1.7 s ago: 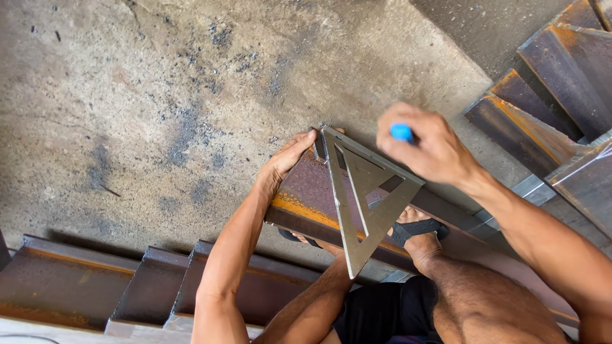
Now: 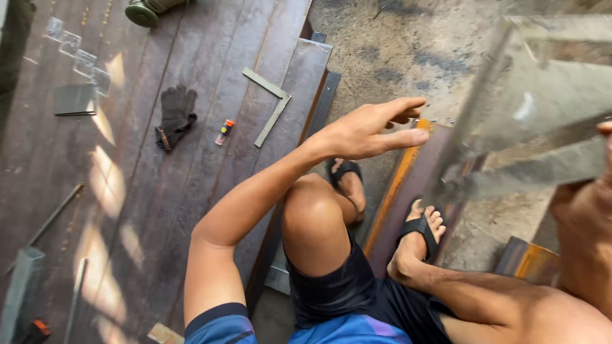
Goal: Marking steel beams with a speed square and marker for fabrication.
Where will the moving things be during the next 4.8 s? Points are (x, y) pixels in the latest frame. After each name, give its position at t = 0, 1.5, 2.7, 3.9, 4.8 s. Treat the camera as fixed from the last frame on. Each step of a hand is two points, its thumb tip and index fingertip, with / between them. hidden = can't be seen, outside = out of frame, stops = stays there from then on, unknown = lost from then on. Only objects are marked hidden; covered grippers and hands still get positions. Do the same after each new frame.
triangular metal speed square: (535, 110) (239, 144) (239, 144) hidden hidden
L-shaped metal try square: (275, 100) (275, 100) (342, 110) (491, 152) (493, 148)
blue marker pen: hidden outside outside (516, 177) (515, 170)
left hand: (421, 139)/(426, 103) (197, 139)/(184, 128) (341, 127)/(334, 127) (465, 165)/(469, 147) (469, 164)/(474, 150)
right hand: (609, 136)/(605, 128) (599, 134)/(570, 134) outside/(611, 140) (496, 164)/(504, 164) (501, 160)/(507, 152)

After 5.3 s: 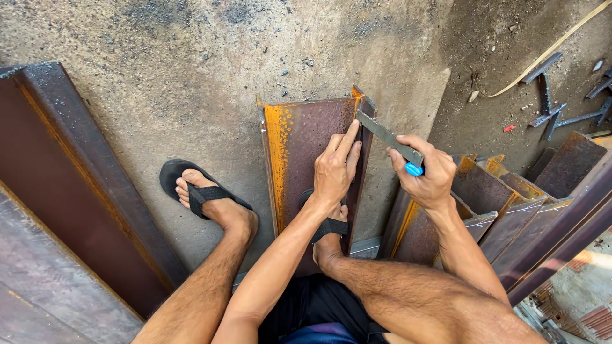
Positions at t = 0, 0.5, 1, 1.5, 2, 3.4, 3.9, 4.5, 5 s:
L-shaped metal try square: (384, 135) (384, 135) (385, 133) (385, 134) (385, 133) (392, 136) (395, 137) (390, 131) (415, 149)
blue marker pen: (413, 169) (413, 169) (415, 169) (415, 169) (417, 169) (370, 105) (365, 105) (385, 109) (356, 114)
right hand: (395, 151)/(401, 140) (394, 150)/(400, 141) (396, 149)/(401, 139) (395, 150)/(401, 139) (396, 150)/(400, 140) (368, 112)/(368, 105) (361, 111)/(363, 104) (378, 116)/(375, 106) (356, 121)/(367, 114)

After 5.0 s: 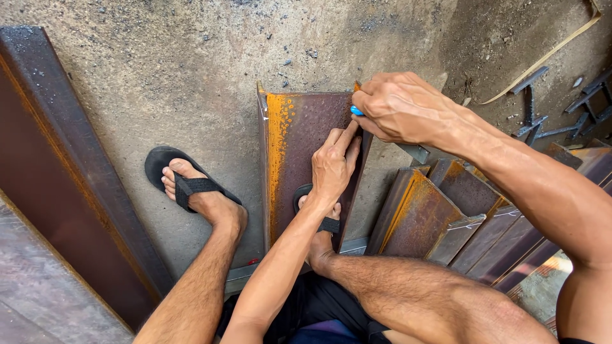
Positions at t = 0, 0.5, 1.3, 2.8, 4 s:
L-shaped metal try square: (411, 150) (413, 152) (351, 133) (255, 134) (248, 141)
blue marker pen: (357, 111) (371, 105) (383, 174) (283, 132) (284, 129)
left hand: (357, 140)/(359, 121) (356, 140)/(356, 119) (340, 147)/(335, 129) (271, 128)/(262, 130) (266, 169)/(247, 151)
right hand: (356, 117)/(367, 112) (364, 112)/(393, 112) (363, 167)/(358, 154) (268, 131)/(269, 116) (267, 128)/(268, 116)

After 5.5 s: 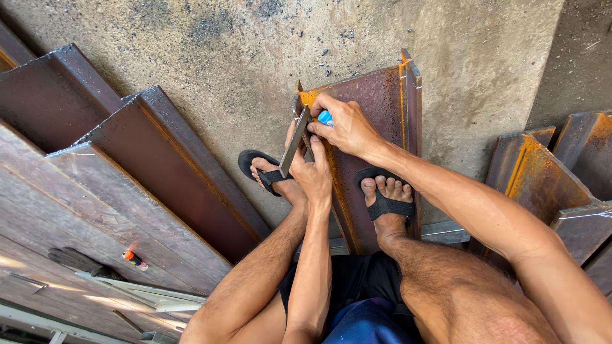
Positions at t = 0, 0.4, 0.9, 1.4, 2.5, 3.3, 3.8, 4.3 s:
blue marker pen: (325, 118) (323, 114) (350, 95) (327, 99) (326, 94) (318, 97) (315, 100) (322, 97)
right hand: (311, 126)/(312, 115) (311, 125)/(315, 115) (339, 82)/(329, 87) (322, 96)/(320, 99) (317, 88)/(317, 93) (307, 99)/(309, 93) (305, 102)/(306, 95) (311, 97)/(312, 92)

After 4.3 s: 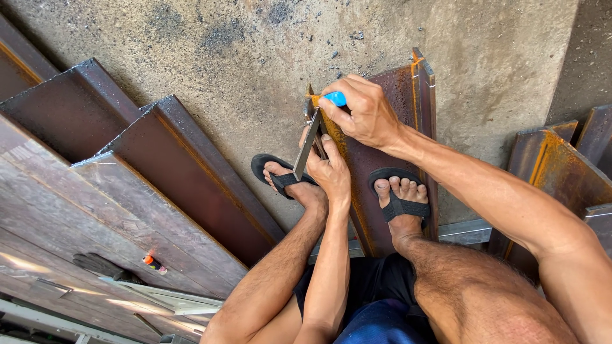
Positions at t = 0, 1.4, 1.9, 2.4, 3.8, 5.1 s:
L-shaped metal try square: (309, 140) (367, 152) (385, 113) (370, 113) (351, 115) (348, 111)
blue marker pen: (333, 99) (412, 181) (365, 161) (402, 135) (405, 106) (410, 114)
left hand: (322, 134)/(312, 127) (348, 161)/(362, 160) (375, 120)/(374, 106) (356, 115)/(345, 99) (334, 120)/(318, 119) (331, 120)/(320, 114)
right hand: (322, 100)/(322, 95) (399, 180)/(402, 157) (357, 167)/(363, 161) (405, 125)/(402, 122) (425, 84)/(429, 103) (407, 92)/(413, 89)

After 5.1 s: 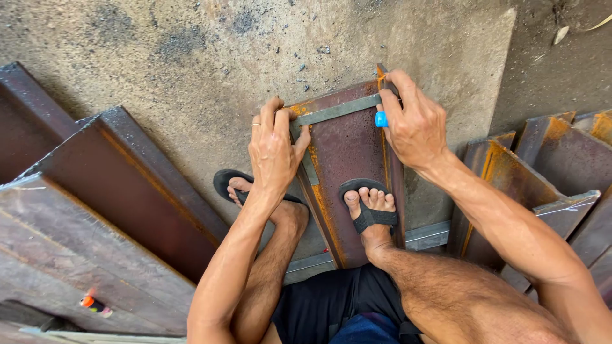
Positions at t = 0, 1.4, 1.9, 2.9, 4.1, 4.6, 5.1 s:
blue marker pen: (382, 119) (383, 116) (383, 116) (378, 113) (380, 111) (380, 110) (431, 87)
left hand: (303, 126)/(292, 120) (302, 126)/(292, 120) (302, 126)/(292, 120) (301, 124)/(291, 116) (302, 126)/(291, 117) (303, 125)/(291, 116) (350, 159)/(342, 133)
right hand: (378, 98)/(383, 95) (381, 101)/(383, 91) (382, 101)/(384, 94) (394, 86)/(389, 95) (391, 90)/(388, 91) (390, 94)/(389, 92) (428, 87)/(422, 57)

